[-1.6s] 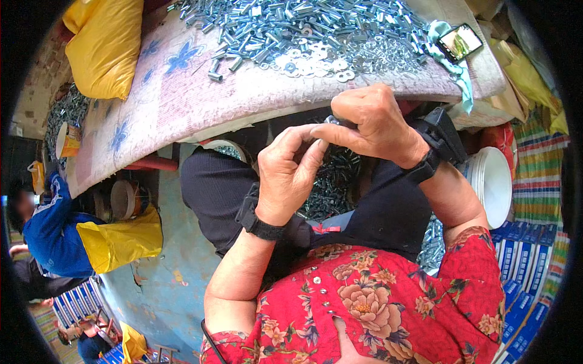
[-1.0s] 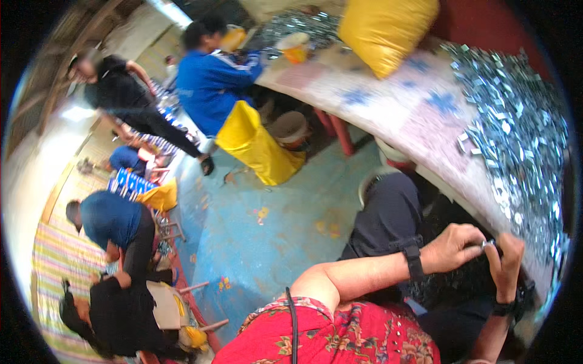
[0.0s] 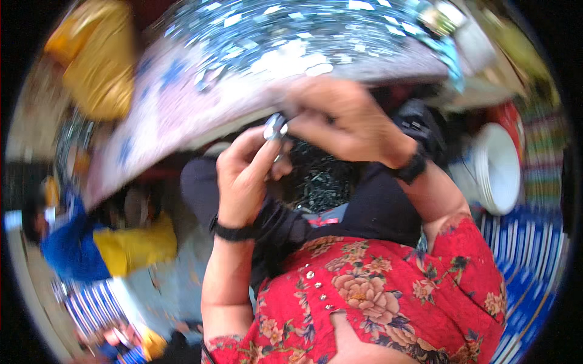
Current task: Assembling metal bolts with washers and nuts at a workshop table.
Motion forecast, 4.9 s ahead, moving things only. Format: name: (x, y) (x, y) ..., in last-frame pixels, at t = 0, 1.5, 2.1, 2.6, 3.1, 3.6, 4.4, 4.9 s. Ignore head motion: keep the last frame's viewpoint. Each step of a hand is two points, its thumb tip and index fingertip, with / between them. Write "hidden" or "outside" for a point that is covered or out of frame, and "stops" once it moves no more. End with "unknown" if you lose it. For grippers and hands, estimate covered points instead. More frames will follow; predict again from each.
metal bolt assembly: (275, 128) hidden (337, 175) (347, 173) (345, 175) hidden hidden hidden
left hand: (275, 141)/(280, 134) (351, 178)/(349, 179) (333, 181)/(340, 178) (337, 183)/(336, 180) (340, 185)/(343, 167) (253, 143)/(244, 120) (233, 162)/(226, 148) (224, 165)/(206, 150)
right hand: (300, 125)/(276, 99) (353, 176)/(362, 165) (338, 179)/(354, 175) (344, 183)/(355, 174) (355, 156)/(372, 156) unknown

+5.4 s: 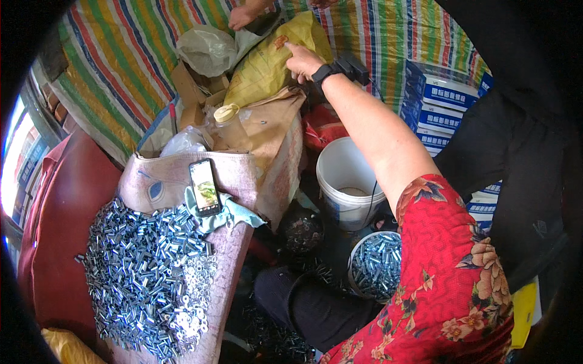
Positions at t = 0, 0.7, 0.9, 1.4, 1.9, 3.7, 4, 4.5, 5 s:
left hand: outside outside outside (219, 355)/(218, 349) (209, 357)/(206, 347) outside outside outside/(171, 361) (190, 362)/(179, 359)
right hand: (292, 65)/(287, 47) (243, 139)/(237, 132) (224, 228)/(219, 229) (195, 249)/(192, 243) (178, 274)/(177, 269) (175, 338)/(168, 335) (178, 341)/(176, 340) (164, 362)/(154, 351) (167, 360)/(150, 351)

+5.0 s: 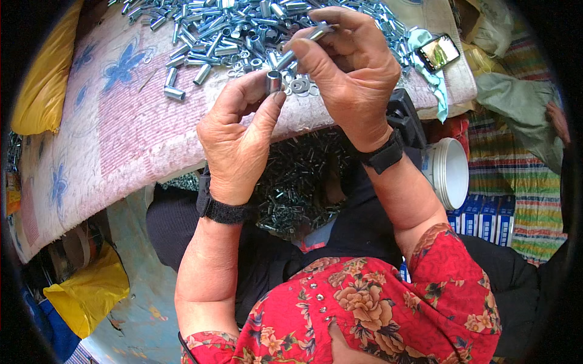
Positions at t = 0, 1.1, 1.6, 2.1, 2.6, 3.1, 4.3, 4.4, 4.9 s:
metal sleeve: (273, 82) hidden (322, 126) (317, 117) (311, 126) (288, 102) (305, 130) (308, 130) (314, 130)
threaded steel bolt: (301, 47) hidden (324, 116) (318, 110) (313, 116) (288, 90) (306, 115) (310, 114) (316, 116)
left hand: (279, 98)/(270, 78) (329, 159)/(332, 147) (320, 129)/(325, 122) (314, 123)/(319, 116) (311, 127)/(317, 120) (283, 99)/(293, 92) (302, 122)/(310, 120) (306, 121)/(313, 120) (312, 123)/(319, 122)
right hand: (291, 53)/(305, 14) (341, 150)/(344, 148) (384, 144)/(379, 137) (371, 153)/(368, 146) (372, 165)/(368, 158) (390, 151)/(387, 147) (386, 44)/(386, 36) (389, 59)/(387, 56) (365, 71)/(365, 65)

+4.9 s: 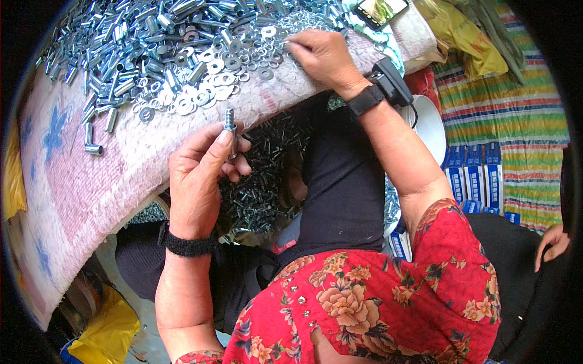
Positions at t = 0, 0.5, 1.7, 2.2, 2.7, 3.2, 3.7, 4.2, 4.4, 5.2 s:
metal sleeve: (231, 140) (234, 142) (226, 135) (167, 133) (143, 132) (185, 123) (243, 137) (285, 199) (316, 221) hidden
threaded steel bolt: (230, 124) (234, 125) (231, 128) (168, 127) (137, 120) (185, 114) (244, 131) (286, 195) (320, 214) (282, 207)
flat metal washer: hidden hidden (226, 121) (156, 134) (138, 123) (185, 118) (243, 132) (285, 196) (318, 218) hidden
hex nut: hidden hidden hidden hidden hidden (182, 106) (243, 129) (288, 193) (326, 206) hidden
left hand: (224, 135)/(237, 128) (230, 138)/(241, 132) (225, 147)/(222, 126) (173, 149)/(159, 133) (143, 141)/(151, 125) (187, 135)/(190, 119) (235, 149)/(251, 142) (280, 205)/(280, 186) (314, 237)/(318, 214) (281, 214)/(271, 206)
right hand: (289, 47)/(289, 40) (284, 68)/(287, 63) (228, 109)/(212, 107) (157, 114)/(147, 128) (169, 79)/(172, 69) (200, 103)/(176, 95) (260, 129)/(242, 114) (285, 188)/(310, 172) (389, 89)/(316, 85) (273, 191)/(292, 189)

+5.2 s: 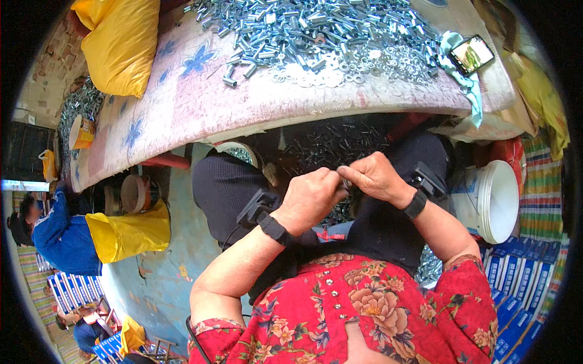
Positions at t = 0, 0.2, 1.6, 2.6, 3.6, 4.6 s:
threaded steel bolt: hidden hidden (242, 115) (303, 141) (271, 131) (278, 122)
metal sleeve: hidden hidden (295, 105) (314, 130) (274, 143) (279, 130)
left hand: (343, 189)/(337, 176) (317, 126)/(308, 116) (232, 117)/(228, 102) (298, 148)/(299, 138) (271, 145)/(276, 132) (280, 137)/(284, 128)
right hand: (345, 166)/(360, 178) (369, 145)/(379, 151) (304, 113)/(301, 93) (301, 135)/(313, 138) (290, 81)/(292, 72) (294, 73)/(295, 78)

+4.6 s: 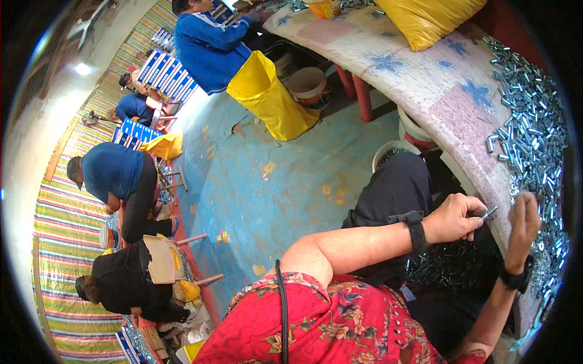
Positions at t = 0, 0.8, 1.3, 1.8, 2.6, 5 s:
threaded steel bolt: (489, 213) (481, 244) (472, 255) (479, 257) (480, 227) (491, 220)
metal sleeve: (484, 217) (476, 244) (469, 257) (472, 249) (476, 236) (485, 224)
flat metal washer: hidden hidden (482, 259) (484, 258) (479, 229) (490, 221)
left hand: (481, 221)/(486, 219) (468, 247)/(475, 238) (465, 262)/(473, 254) (473, 263)/(479, 259) (477, 233)/(480, 231) (480, 236)/(481, 236)
right hand: (519, 201)/(516, 203) (491, 236)/(486, 236) (486, 258)/(486, 254) (485, 260)/(487, 257) (528, 269)/(533, 262) (439, 299)/(454, 280)

